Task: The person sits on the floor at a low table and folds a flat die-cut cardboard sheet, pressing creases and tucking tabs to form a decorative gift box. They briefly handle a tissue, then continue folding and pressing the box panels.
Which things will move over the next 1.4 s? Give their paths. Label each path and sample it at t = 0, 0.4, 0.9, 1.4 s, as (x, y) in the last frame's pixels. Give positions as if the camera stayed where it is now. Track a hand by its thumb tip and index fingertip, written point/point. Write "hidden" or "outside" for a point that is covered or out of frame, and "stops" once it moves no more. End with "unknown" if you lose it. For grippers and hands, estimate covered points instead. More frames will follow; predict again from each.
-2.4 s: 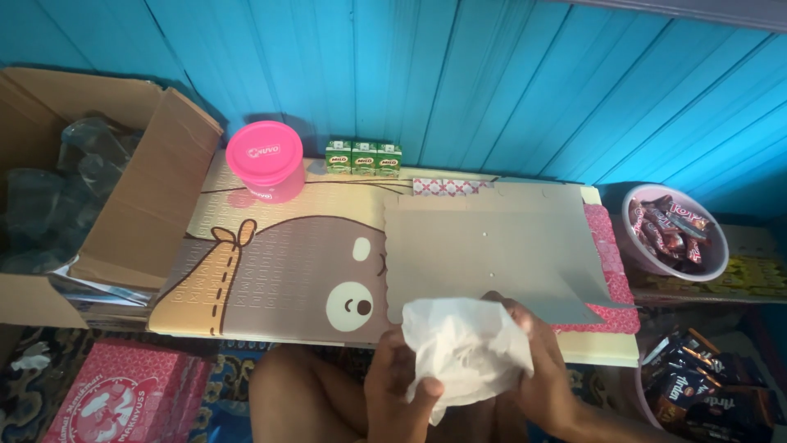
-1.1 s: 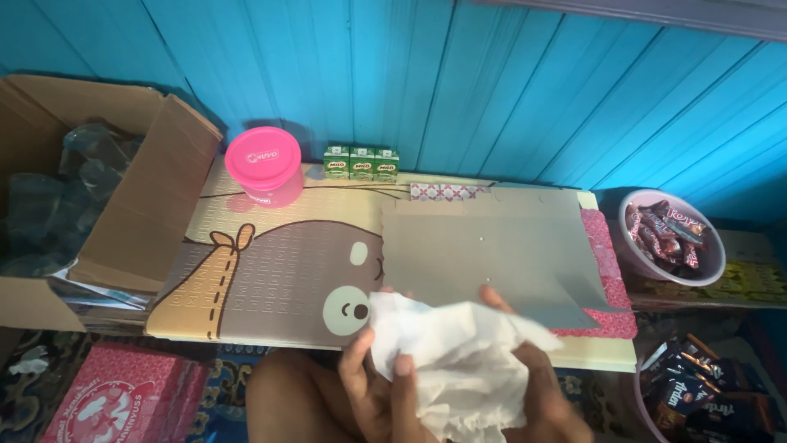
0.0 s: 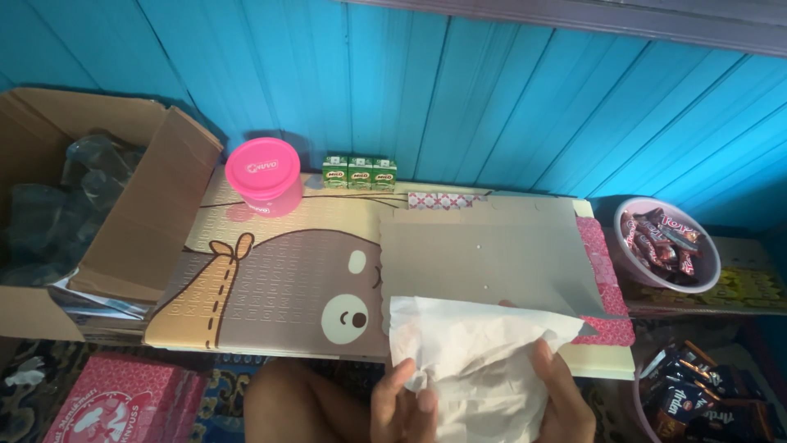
left hand: (433, 404)/(414, 372) (438, 423)/(416, 380) (440, 419)/(424, 376) (441, 415)/(429, 375)
right hand: (546, 349)/(511, 313) (547, 361)/(513, 327) (540, 362)/(504, 332) (538, 362)/(506, 335)

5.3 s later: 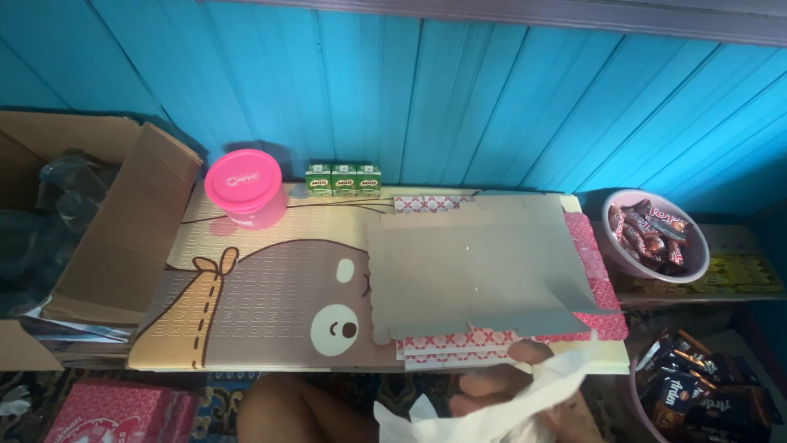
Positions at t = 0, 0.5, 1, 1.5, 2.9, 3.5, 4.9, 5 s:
white tissue: (486, 412) (459, 398) (431, 381) (366, 378) (283, 417) stops
right hand: (547, 401)/(518, 344) (522, 383)/(490, 334) (484, 360)/(455, 330) (426, 359)/(408, 338) (437, 339)/(427, 313) (461, 332)/(459, 324) (445, 337)/(443, 330) (440, 334)/(438, 328)

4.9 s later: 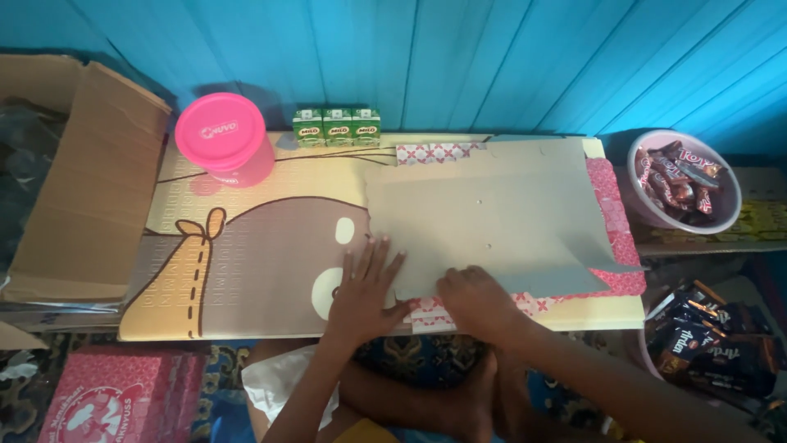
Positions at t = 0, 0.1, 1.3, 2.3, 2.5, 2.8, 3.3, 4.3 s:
right hand: (448, 298)/(447, 291) (443, 296)/(442, 290) (420, 300)/(419, 293) (411, 292)/(414, 290) (412, 291)/(414, 290) (430, 291)/(436, 288) (452, 290)/(450, 285) (467, 286)/(468, 285)

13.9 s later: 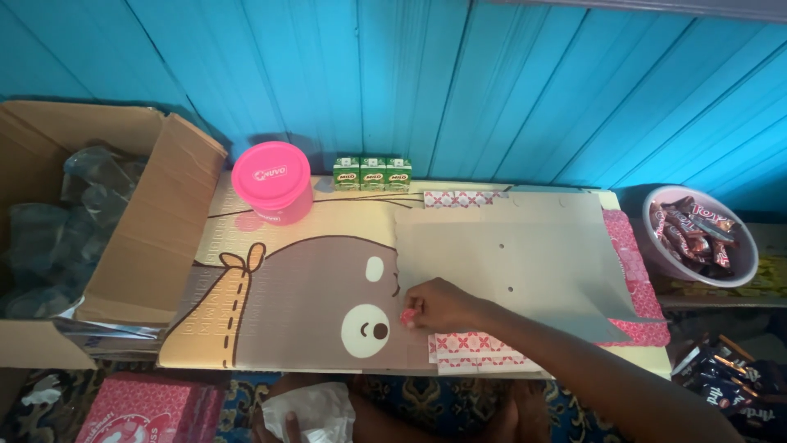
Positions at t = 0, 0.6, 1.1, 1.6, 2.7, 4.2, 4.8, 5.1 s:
right hand: (411, 325)/(415, 316) (408, 323)/(413, 315) (399, 326)/(417, 313) (408, 315)/(413, 313) (505, 339)/(504, 326) (494, 316)/(502, 316) (495, 320)/(501, 320) (507, 325)/(512, 325)

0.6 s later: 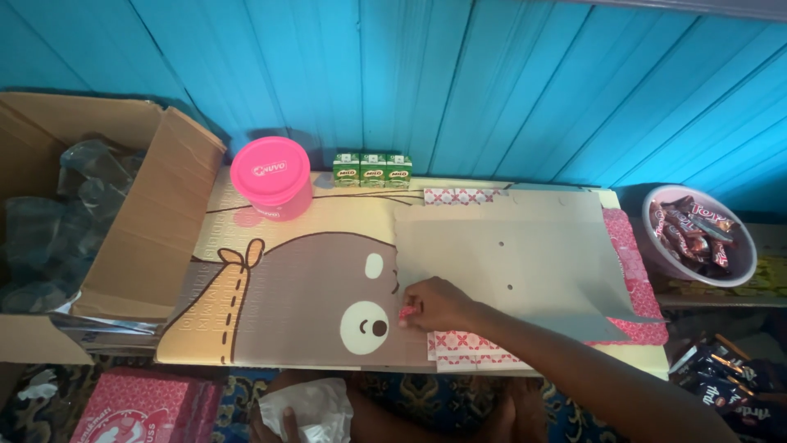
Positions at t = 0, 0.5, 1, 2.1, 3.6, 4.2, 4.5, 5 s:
grey and pink die-cut cardboard sheet: (507, 265) (507, 262) (505, 261) (510, 262) (510, 262) (513, 263) (518, 265) (520, 279)
right hand: (407, 321)/(411, 312) (397, 323)/(415, 311) (407, 312)/(411, 310) (503, 337)/(503, 324) (492, 314)/(500, 314) (494, 318)/(499, 318) (505, 323)/(510, 323) (484, 343)/(482, 327)

